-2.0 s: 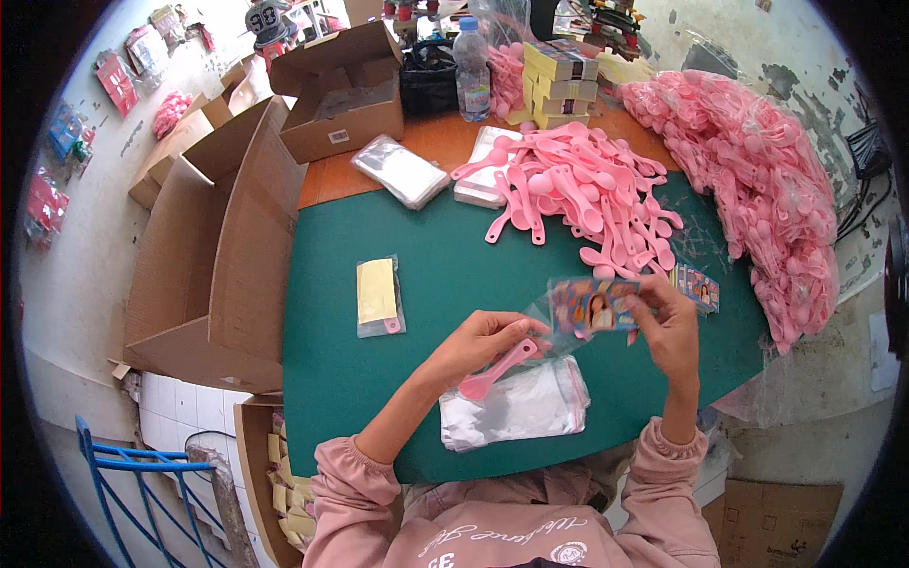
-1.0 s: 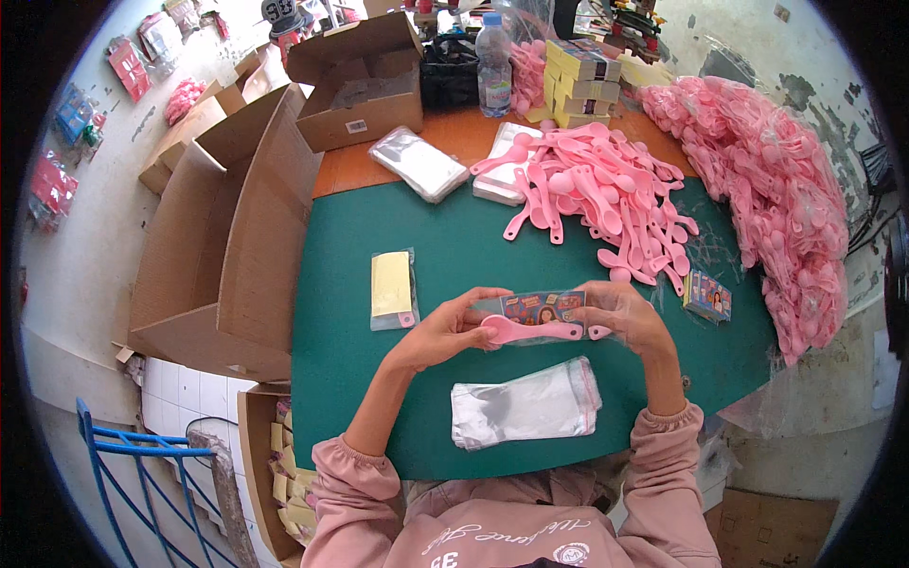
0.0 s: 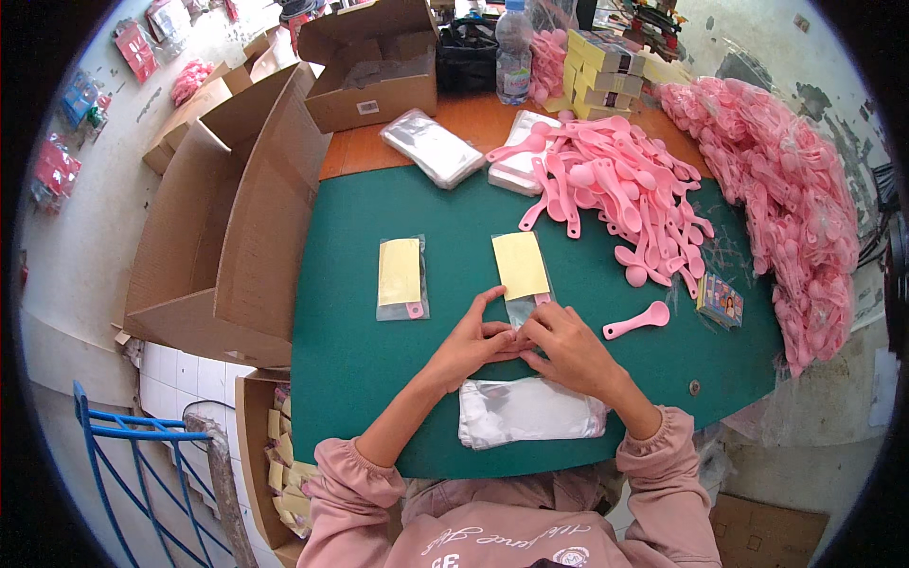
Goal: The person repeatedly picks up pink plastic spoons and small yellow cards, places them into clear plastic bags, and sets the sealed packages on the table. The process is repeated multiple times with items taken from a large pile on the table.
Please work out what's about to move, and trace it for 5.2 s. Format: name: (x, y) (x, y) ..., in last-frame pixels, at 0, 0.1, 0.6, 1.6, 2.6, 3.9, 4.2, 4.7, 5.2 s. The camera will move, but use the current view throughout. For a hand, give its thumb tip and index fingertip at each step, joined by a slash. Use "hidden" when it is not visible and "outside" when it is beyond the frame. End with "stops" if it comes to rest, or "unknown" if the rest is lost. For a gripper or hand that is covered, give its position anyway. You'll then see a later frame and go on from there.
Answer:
pink plastic spoon: (541, 298) (541, 298) (536, 306) (542, 304) (542, 307) (545, 313) (544, 318) (541, 317) (523, 317)
left hand: (514, 329)/(504, 291) (515, 332)/(504, 292) (512, 327)/(496, 286) (512, 334)/(497, 280) (514, 335)/(510, 292) (514, 336)/(510, 324) (513, 331)/(505, 324) (510, 324)/(501, 318) (490, 317)/(486, 282)
right hand: (528, 357)/(527, 340) (527, 355)/(527, 341) (528, 365)/(530, 357) (533, 358)/(536, 350) (529, 361)/(531, 351) (553, 326)/(555, 319) (552, 316)/(558, 314) (550, 312)/(558, 304) (575, 303)/(563, 298)

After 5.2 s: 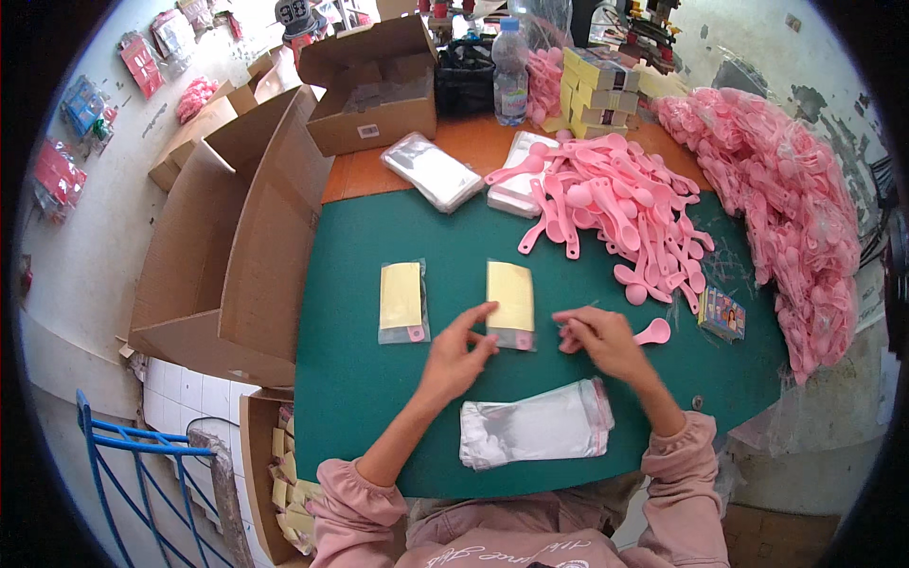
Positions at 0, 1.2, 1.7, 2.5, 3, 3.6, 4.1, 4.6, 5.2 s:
clear plastic bag: (510, 304) (406, 267) stops
pink plastic spoon: (523, 338) (433, 281) stops
printed card with yellow back: (510, 295) (399, 261) stops
pink plastic spoon: (643, 335) (591, 359) (586, 329) (507, 373) (489, 364) (493, 373) (493, 381) (532, 352) (537, 344)
clear plastic bag: hidden (534, 379) (531, 369) (536, 337) (519, 328) (516, 349) (520, 362) (547, 337) (550, 334)
printed card with yellow back: hidden hidden hidden hidden (726, 310) (587, 319) (554, 347) (544, 333) (538, 327)
left hand: (491, 339)/(487, 304) (539, 357)/(534, 354) (541, 353)/(537, 342) (538, 320)/(559, 331) (510, 306)/(534, 314) (530, 327)/(545, 337) (538, 342)/(552, 333) (508, 351)/(518, 309) (508, 352)/(514, 305)
right hand: (576, 323)/(564, 318) (619, 320)/(619, 313) (625, 302)/(633, 294) (615, 343)/(576, 335) (743, 306)/(757, 299) (597, 305)/(605, 294) (570, 346)/(574, 330) (574, 332)/(572, 323) (573, 330)/(580, 326)

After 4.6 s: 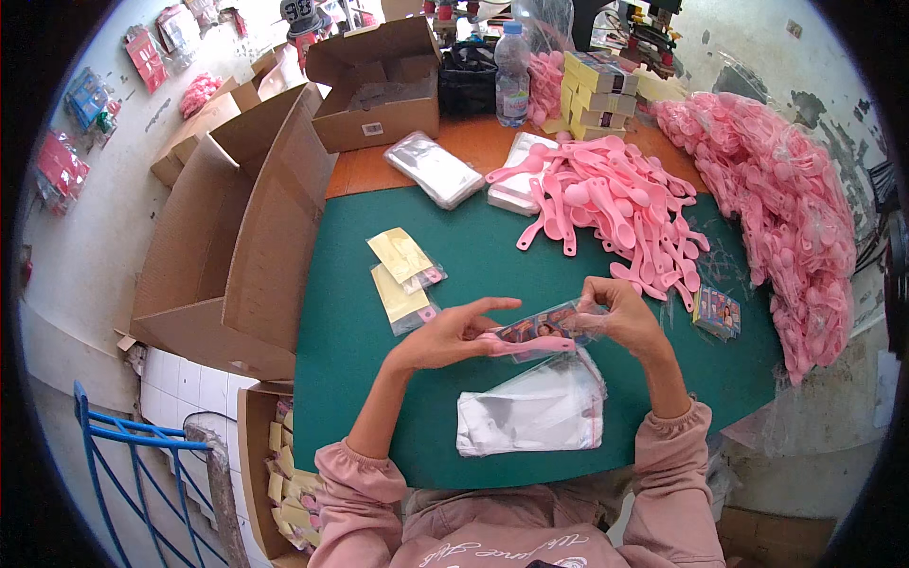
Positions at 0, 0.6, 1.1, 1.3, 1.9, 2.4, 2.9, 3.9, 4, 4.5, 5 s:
pink plastic spoon: (528, 345) (533, 337) (541, 341) (548, 335) (534, 313) (532, 314) (531, 318) (528, 326) (538, 324) (543, 317) (541, 330)
clear plastic bag: (543, 331) (546, 328) (522, 328) (526, 325) (520, 299) (520, 300) (521, 294) (514, 301) (524, 300) stops
printed card with yellow back: (540, 327) (534, 321) (512, 311) (516, 306) (522, 275) (522, 277) (521, 280) (514, 287) (525, 285) (524, 282) (525, 293)
left hand: (505, 344)/(515, 303) (505, 345)/(511, 300) (500, 322)/(489, 295) (499, 317)/(490, 294) (500, 335)/(496, 303) (498, 330)/(503, 310) (484, 316)/(490, 302) (500, 338)/(515, 324) (507, 336)/(525, 334) (500, 333)/(515, 325) (510, 336)/(503, 325)
right hand: (570, 326)/(568, 317) (569, 325)/(575, 321) (540, 342)/(524, 306) (539, 308)/(530, 290) (542, 299)/(544, 280) (714, 214)/(712, 203) (505, 356)/(510, 342) (680, 270)/(679, 267) (744, 241)/(744, 232) (546, 335)/(549, 319) (548, 324)/(553, 321)

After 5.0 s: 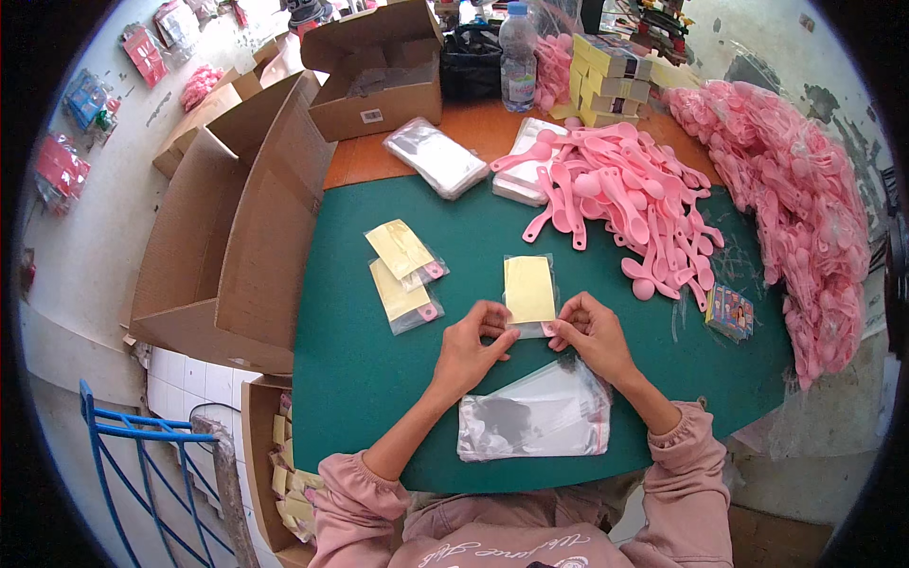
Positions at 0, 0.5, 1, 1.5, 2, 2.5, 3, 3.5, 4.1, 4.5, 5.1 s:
pink plastic spoon: (547, 328) (523, 328) (463, 275) stops
clear plastic bag: (530, 295) (510, 293) (441, 252) stops
printed card with yellow back: (530, 288) (510, 286) (438, 246) stops
pink plastic spoon: hidden hidden (652, 277) (642, 288) (646, 269) (605, 308) (562, 343) (514, 362) (515, 359) (518, 370) (522, 390)
clear plastic bag: hidden hidden (555, 380) (553, 374) (545, 379) (530, 343) (538, 354) (533, 331) (537, 328) (544, 345) (537, 381)
printed card with yellow back: hidden hidden hidden hidden hidden hidden hidden hidden (731, 305) (736, 296) (549, 375)
left hand: (514, 334)/(507, 322) (493, 328)/(493, 296) (556, 376)/(555, 356) (545, 355)/(539, 345) (541, 372)/(538, 368) (537, 337)/(532, 321) (546, 342)/(552, 321) (534, 316)/(555, 325) (529, 314)/(550, 319) (542, 328)/(561, 334) (555, 352)/(563, 347)
right hand: (554, 322)/(559, 319) (588, 310)/(583, 284) (664, 288)/(669, 276) (648, 309)/(657, 292) (660, 281)/(659, 265) (627, 292)/(636, 271) (584, 314)/(598, 292) (637, 334)/(605, 302) (750, 304)/(763, 300) (755, 286)/(759, 279) (575, 357)/(581, 340)

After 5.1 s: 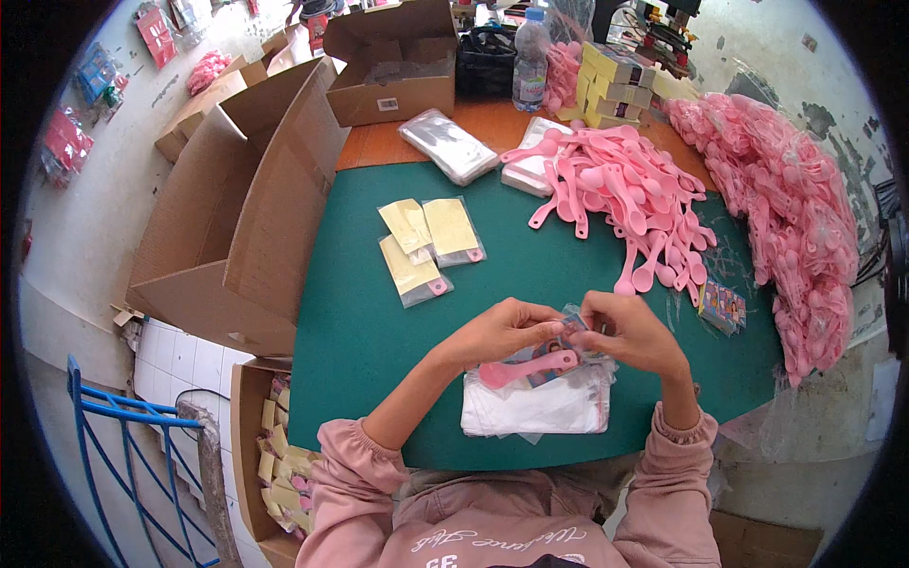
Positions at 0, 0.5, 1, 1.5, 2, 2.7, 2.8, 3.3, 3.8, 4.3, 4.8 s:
pink plastic spoon: (527, 368) (551, 324) (562, 304) (560, 304) (558, 304) (555, 311) (542, 310) (536, 297) (559, 298) (555, 311) (552, 311)
clear plastic bag: (543, 358) (562, 314) (550, 288) (545, 282) (544, 283) (543, 282) (530, 282) (530, 265) (547, 277) (544, 271) (536, 273)
printed card with yellow back: (554, 352) (555, 306) (544, 264) (544, 267) (544, 269) (544, 268) (531, 269) (532, 252) (544, 262) (539, 270) (532, 270)
left hand: (561, 329)/(567, 327) (513, 320)/(524, 286) (513, 286)/(514, 269) (523, 319)/(512, 282) (527, 324)/(517, 287) (529, 320)/(536, 312) (520, 315)/(527, 311) (507, 298)/(515, 293) (510, 317)/(515, 292) (528, 325)/(520, 317) (521, 312)/(513, 307)
right hand: (579, 335)/(586, 320) (586, 310)/(596, 303) (561, 318)/(557, 286) (540, 362)/(543, 342) (533, 360)/(538, 346) (737, 232)/(735, 212) (656, 275)/(653, 248) (560, 328)/(568, 306) (566, 322)/(571, 309) (565, 314)/(568, 317) (562, 309)/(566, 304)

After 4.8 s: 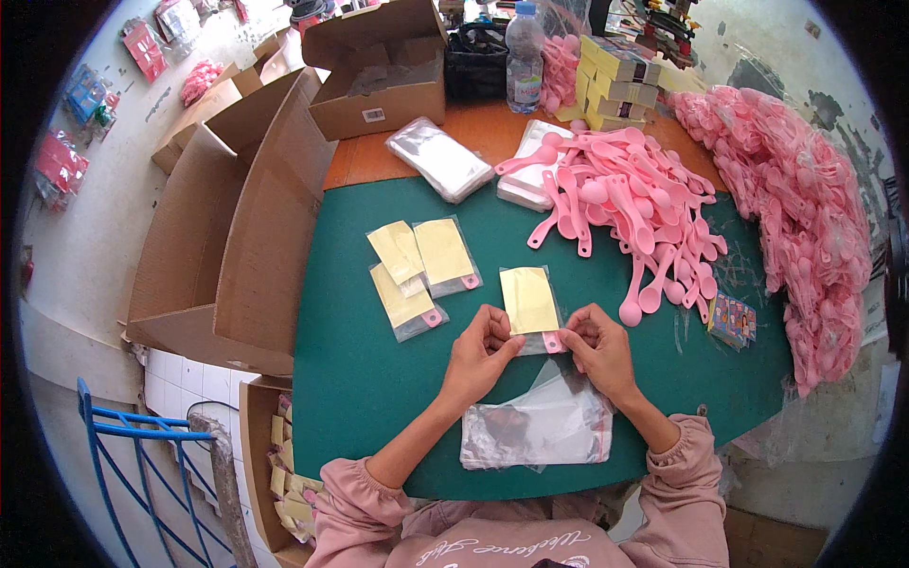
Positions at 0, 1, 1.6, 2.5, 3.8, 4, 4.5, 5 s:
pink plastic spoon: (551, 341) (483, 304) (483, 304) (483, 304) hidden hidden hidden hidden
clear plastic bag: (531, 310) (470, 273) stops
printed card with yellow back: (528, 300) (468, 263) stops
pink plastic spoon: (656, 283) (651, 290) (615, 302) (582, 328) (508, 366) (519, 354) (525, 359) (548, 351)
clear plastic bag: hidden (566, 368) (543, 367) (539, 346) (533, 328) (550, 319) (549, 343) (562, 338)
printed card with yellow back: hidden hidden hidden hidden (752, 309) (679, 275) (588, 329) (559, 333)
left hand: (520, 337)/(512, 331) (524, 331)/(520, 304) (555, 335)/(553, 314) (551, 320)/(557, 334) (524, 305)/(534, 327) (549, 297)/(554, 317) (566, 318)/(567, 313) (518, 352)/(538, 309)
right hand: (562, 333)/(568, 326) (660, 265)/(658, 252) (631, 288)/(642, 276) (600, 307)/(620, 291) (760, 300)/(769, 299) (700, 271)/(692, 261) (602, 329)/(618, 318) (591, 333)/(585, 323)

